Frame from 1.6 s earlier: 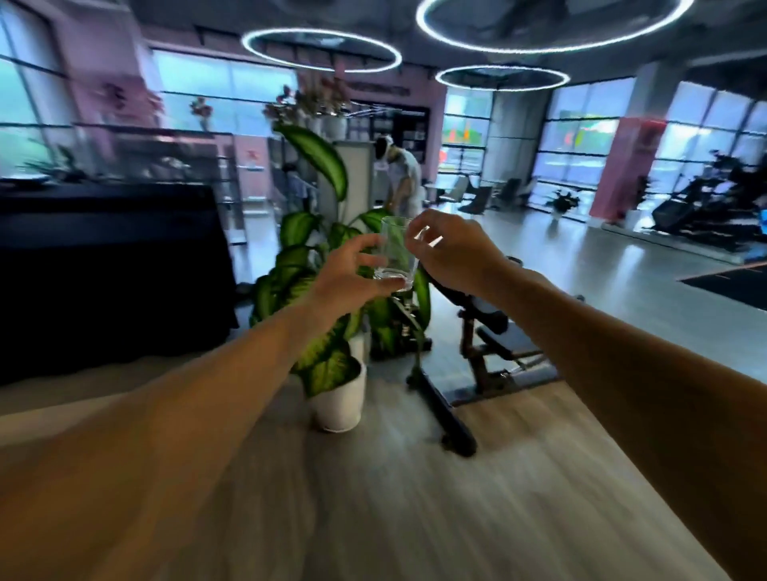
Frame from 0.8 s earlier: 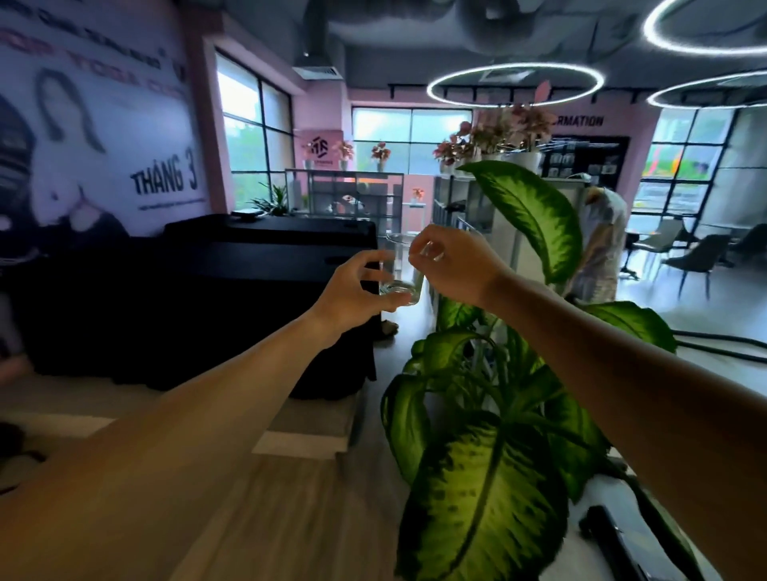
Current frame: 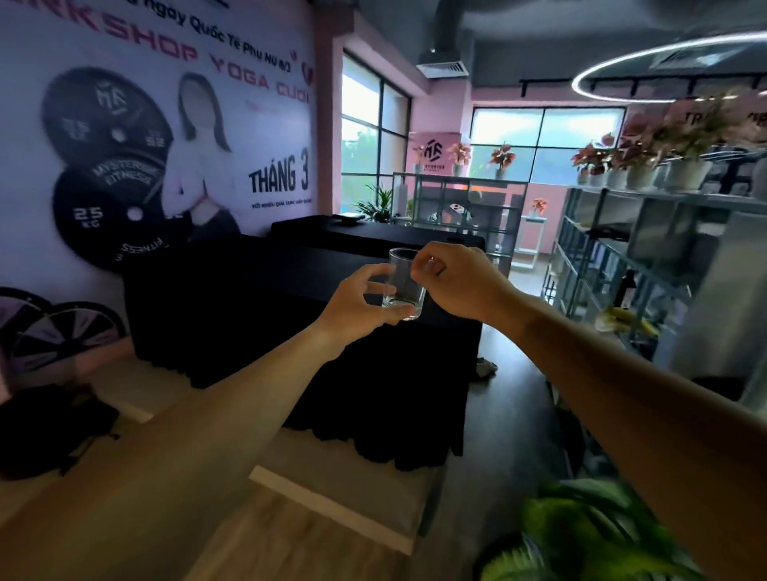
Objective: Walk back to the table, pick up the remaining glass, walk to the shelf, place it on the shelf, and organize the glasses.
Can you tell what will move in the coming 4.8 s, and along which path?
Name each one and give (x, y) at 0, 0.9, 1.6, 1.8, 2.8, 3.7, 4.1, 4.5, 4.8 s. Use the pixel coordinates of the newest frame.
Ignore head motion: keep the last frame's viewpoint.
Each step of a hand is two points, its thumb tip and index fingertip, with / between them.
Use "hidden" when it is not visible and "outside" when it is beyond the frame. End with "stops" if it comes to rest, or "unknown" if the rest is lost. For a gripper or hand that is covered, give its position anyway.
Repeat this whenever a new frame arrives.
clear drinking glass: (405, 284) (233, 213) (127, 196) (99, 195) outside outside outside outside outside
left hand: (414, 312)/(397, 272) (240, 225)/(223, 210) (134, 207)/(118, 194) (107, 207)/(91, 194) outside outside outside outside outside
right hand: (415, 268)/(410, 273) (232, 205)/(230, 205) (127, 191)/(127, 192) (100, 192)/(99, 193) outside outside outside outside outside

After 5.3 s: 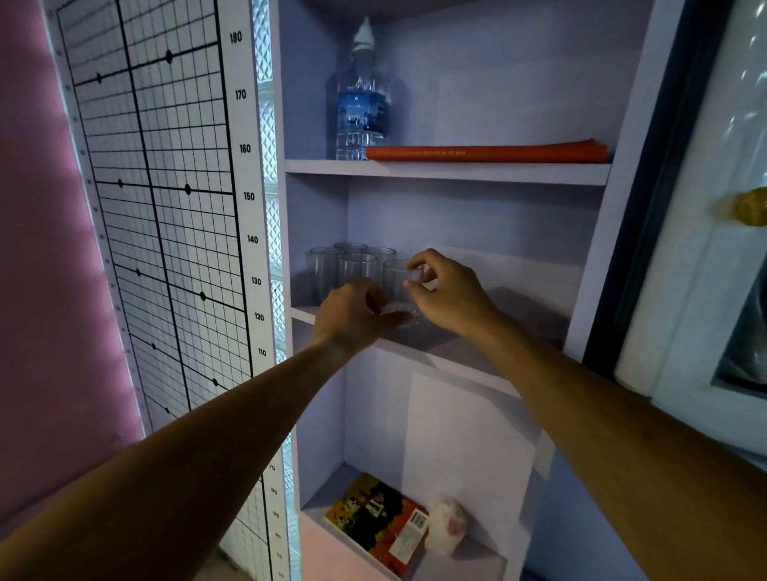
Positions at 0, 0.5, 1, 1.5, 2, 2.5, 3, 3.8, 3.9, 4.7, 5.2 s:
clear drinking glass: (403, 296) (408, 280) (400, 279) (385, 275) stops
clear drinking glass: (357, 277) (357, 277) (357, 277) (353, 284) (420, 295) (427, 290) (425, 281) (415, 284) stops
clear drinking glass: (324, 274) (324, 274) (324, 274) (324, 274) (324, 274) (324, 274) (324, 274) (337, 290) (350, 287) (454, 305) (470, 297)
left hand: (410, 314)/(384, 309) (406, 312)/(396, 292) (370, 294)/(359, 302) (353, 293)/(338, 282) (424, 306)/(406, 299) (432, 303)/(424, 293) (430, 306)/(425, 289) (348, 309)/(338, 274) (360, 309)/(345, 271) (454, 330)/(438, 308) (466, 339)/(463, 299)
right hand: (408, 283)/(408, 268) (413, 287)/(412, 258) (403, 268)/(406, 253) (354, 277)/(362, 267) (425, 290)/(436, 279) (439, 290)/(447, 266) (449, 282)/(456, 262) (344, 264)/(343, 263) (357, 264)/(356, 264) (457, 289)/(465, 279) (479, 294)/(487, 269)

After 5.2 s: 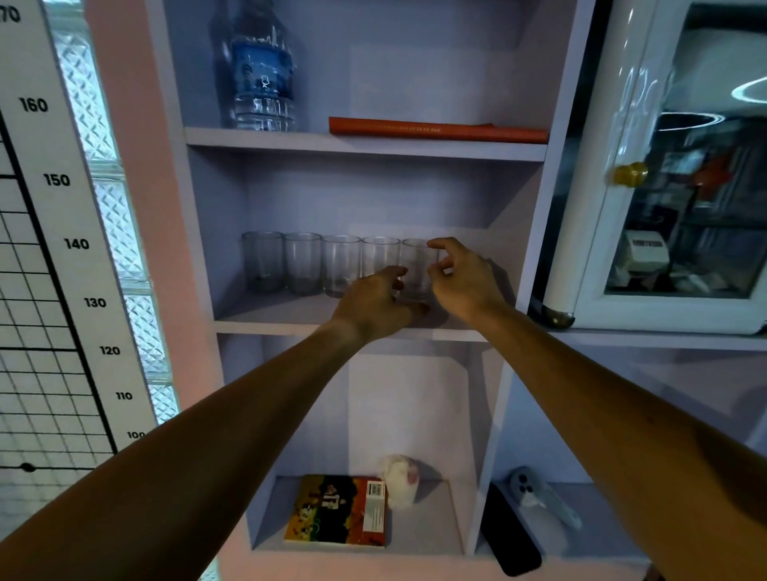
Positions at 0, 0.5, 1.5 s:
left hand: (429, 306)/(408, 272) (346, 273)/(334, 233) (324, 296)/(303, 237)
right hand: (431, 264)/(430, 240) (422, 260)/(426, 237) (373, 291)/(394, 235)

